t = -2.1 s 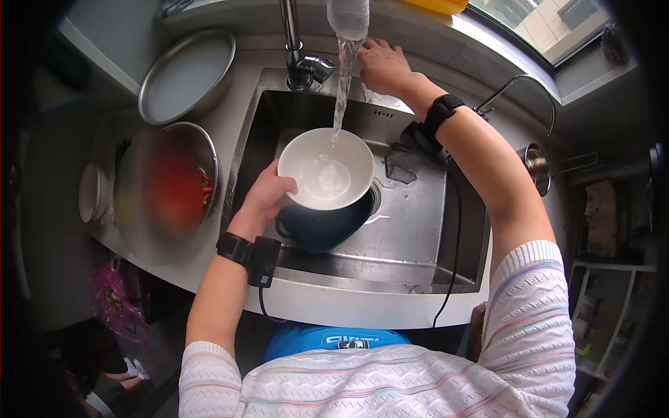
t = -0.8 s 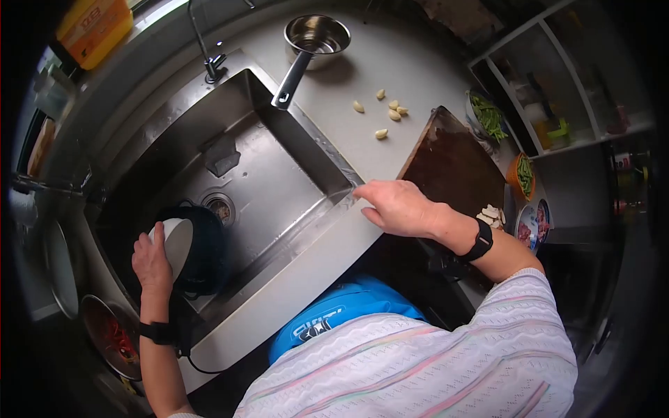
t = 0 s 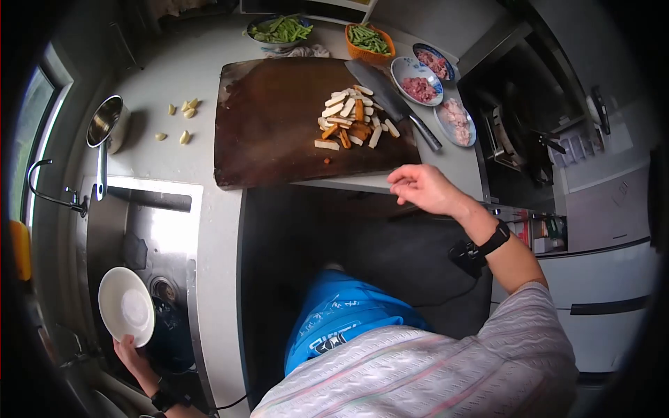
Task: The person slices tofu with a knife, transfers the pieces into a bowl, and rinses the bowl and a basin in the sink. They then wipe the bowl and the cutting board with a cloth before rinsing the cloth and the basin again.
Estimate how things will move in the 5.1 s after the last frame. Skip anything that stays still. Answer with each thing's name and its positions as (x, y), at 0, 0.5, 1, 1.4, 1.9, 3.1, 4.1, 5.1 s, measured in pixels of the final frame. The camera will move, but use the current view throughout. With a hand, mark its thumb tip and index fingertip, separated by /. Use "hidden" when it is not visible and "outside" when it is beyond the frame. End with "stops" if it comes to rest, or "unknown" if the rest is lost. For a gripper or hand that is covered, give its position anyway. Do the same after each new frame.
white bowl: (127, 306) (128, 244) (150, 213) (157, 190) (150, 170) (138, 213) (249, 83) (247, 86)
white dishcloth with blue trim: (308, 51) (308, 51) (292, 53) (284, 42) (247, 26) (184, 80) (273, 63) (273, 63)
steel cleaver: (385, 96) (385, 96) (385, 96) (385, 96) (385, 96) (385, 96) (384, 88) (406, 128)
left hand: (126, 338)/(121, 324) (129, 282)/(124, 273) (150, 255)/(140, 244) (153, 232)/(144, 218) (149, 211)/(146, 196) (142, 250)/(138, 229) (236, 99)/(226, 101) (349, 143)/(337, 90)
right hand: (393, 190)/(387, 183) (352, 45)/(342, 46) (310, 54)/(302, 46) (296, 39)/(288, 38) (256, 21)/(248, 20) (186, 67)/(188, 80) (418, 120)/(419, 119) (426, 159)/(432, 164)

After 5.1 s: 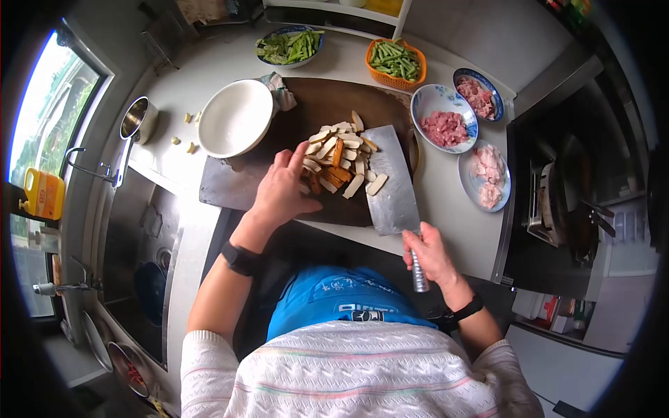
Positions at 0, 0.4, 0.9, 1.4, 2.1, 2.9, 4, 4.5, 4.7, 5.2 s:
steel cleaver: (393, 188) (358, 184) (343, 153) (262, 116) (304, 131) (361, 120) (342, 165) (271, 120) (271, 113) (375, 152)
sliced tofu pieces: (340, 160) (331, 152) (302, 119) (228, 109) (222, 119) stops
left hand: (311, 198)/(305, 139) (320, 179)/(322, 127) (296, 144)/(287, 91) (230, 135)/(221, 105) (234, 112)/(237, 100) (295, 142)/(298, 110) (307, 161)/(305, 121) (249, 117)/(251, 88) (238, 114)/(240, 100) (210, 138)/(216, 134)
right hand: (403, 231)/(411, 238) (366, 218)/(376, 225) (355, 191)/(362, 194) (280, 142)/(282, 143) (347, 178)/(349, 177) (395, 148)/(403, 146) (363, 209)/(372, 214) (287, 155)/(295, 160) (298, 156)/(305, 161) (386, 198)/(390, 200)

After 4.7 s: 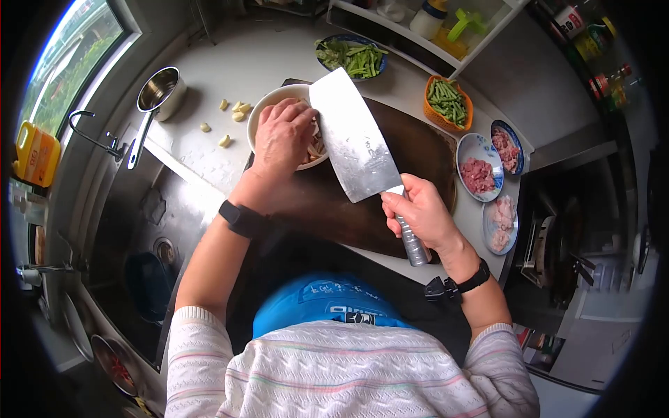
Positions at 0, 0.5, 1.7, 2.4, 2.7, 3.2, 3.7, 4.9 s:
white bowl: (290, 125) (296, 127) (264, 62) stops
steel cleaver: (358, 141) (427, 193) (428, 194) (402, 216) (338, 211) (142, 249) (143, 249) (149, 230)
sliced tofu pieces: (309, 141) (294, 131) (263, 65) stops
left hand: (311, 127)/(317, 112) (267, 142)/(269, 137) (236, 87)/(228, 83) (178, 262)/(179, 247) (133, 295)/(133, 282) (130, 301)/(129, 293) (140, 274)/(144, 267) (132, 245)/(132, 233)
right hand: (385, 196)/(390, 202) (431, 237)/(433, 239) (434, 233)/(432, 240) (408, 256)/(408, 264) (346, 252)/(350, 260) (162, 267)/(169, 270) (155, 258)/(160, 258) (162, 242)/(166, 241)

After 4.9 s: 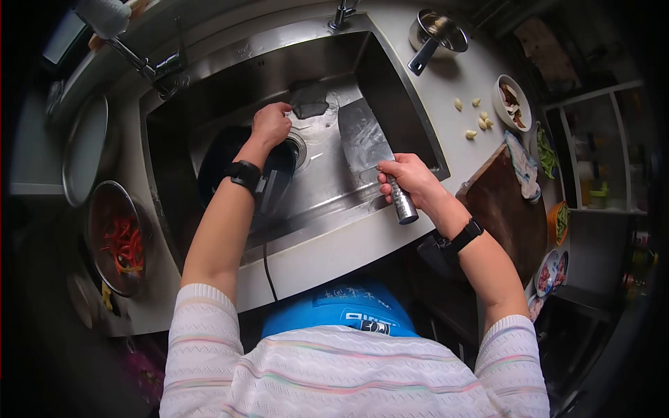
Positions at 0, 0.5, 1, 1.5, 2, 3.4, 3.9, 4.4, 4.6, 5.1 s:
steel cleaver: (367, 140) (395, 142) (408, 157) (539, 237) (537, 277) (505, 232) (375, 162) (353, 157) (359, 146) (377, 147)
gray scouring cloth: (309, 101) (316, 120) (346, 115) (327, 125) (338, 114) stops
left hand: (282, 122)/(288, 109) (307, 115)/(308, 112) (352, 123)/(352, 120) (342, 115)/(347, 103) (367, 138)/(372, 126) (357, 178)/(367, 166) (246, 208)/(251, 189) (265, 176)/(271, 147) (235, 180)/(230, 164) (329, 137)/(337, 123)
right hand: (379, 166)/(383, 168) (406, 171)/(409, 174) (417, 194)/(410, 194) (525, 281)/(524, 282) (527, 302)/(523, 304) (494, 264)/(490, 271) (394, 205)/(395, 210) (370, 200)/(373, 201) (376, 184)/(379, 184) (393, 185)/(393, 185)

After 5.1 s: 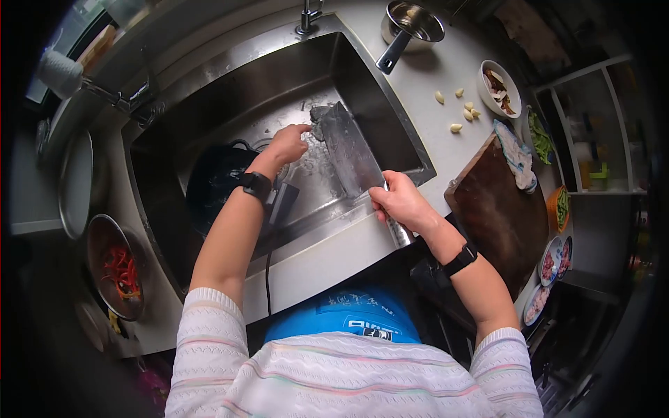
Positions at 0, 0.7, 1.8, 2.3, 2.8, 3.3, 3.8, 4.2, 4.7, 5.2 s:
steel cleaver: (351, 155) (379, 147) (544, 258) stops
gray scouring cloth: (319, 117) (341, 150) (510, 253) (372, 154) (505, 212) (497, 193) (487, 170) (476, 213) (486, 240) (454, 180)
left hand: (306, 146)/(315, 131) (345, 156)/(349, 144) (515, 272)/(524, 265) (417, 167)/(415, 163) (514, 240)/(522, 229) (482, 171)/(490, 160) (506, 213)/(515, 202) (492, 245)/(502, 232) (497, 272)/(512, 264) (479, 235)/(496, 227)
right hand: (371, 192)/(371, 192) (388, 185)/(386, 184) (530, 279)/(529, 279) stops

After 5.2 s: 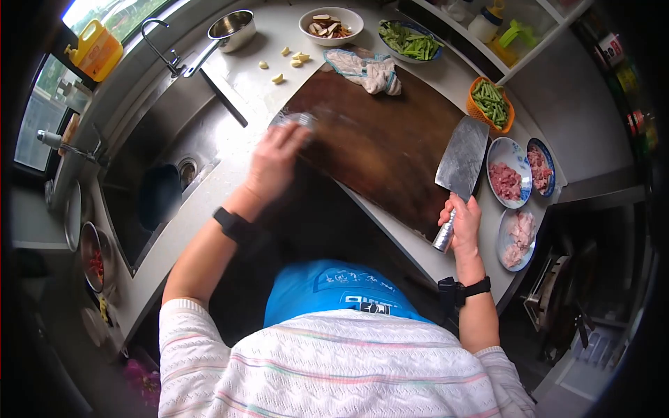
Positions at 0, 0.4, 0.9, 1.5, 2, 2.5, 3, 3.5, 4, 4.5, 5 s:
steel cleaver: (462, 162) (462, 162) (463, 163) (463, 164) (460, 162) (342, 101) (155, 159) (149, 158) (142, 161) (142, 173) (148, 175)
gray scouring cloth: (298, 122) (277, 121) (252, 119) (225, 118) (206, 173) (206, 173) (206, 173) (206, 173) (206, 173) (206, 173) hidden
dark blue basin: (159, 195) (159, 195) (159, 195) (159, 195) (159, 195) (163, 199) (161, 182) (142, 181) (152, 195) stops
left hand: (289, 150)/(305, 134) (252, 130)/(262, 110) (255, 124)/(264, 108) (224, 135)/(227, 127) (147, 182)/(142, 165) (140, 224)/(142, 226) (130, 191)/(131, 189) (114, 188)/(110, 180) (123, 218)/(116, 213) (100, 313)/(98, 307) (94, 319)/(91, 317)
right hand: (452, 194)/(454, 198) (452, 194)/(453, 197) (452, 194)/(453, 198) (453, 193)/(454, 197) (457, 193)/(458, 197) (360, 160)/(363, 164) (167, 174)/(170, 175) (162, 164)/(163, 163) (154, 166)/(156, 166) (153, 178)/(155, 178) (160, 197)/(162, 197)

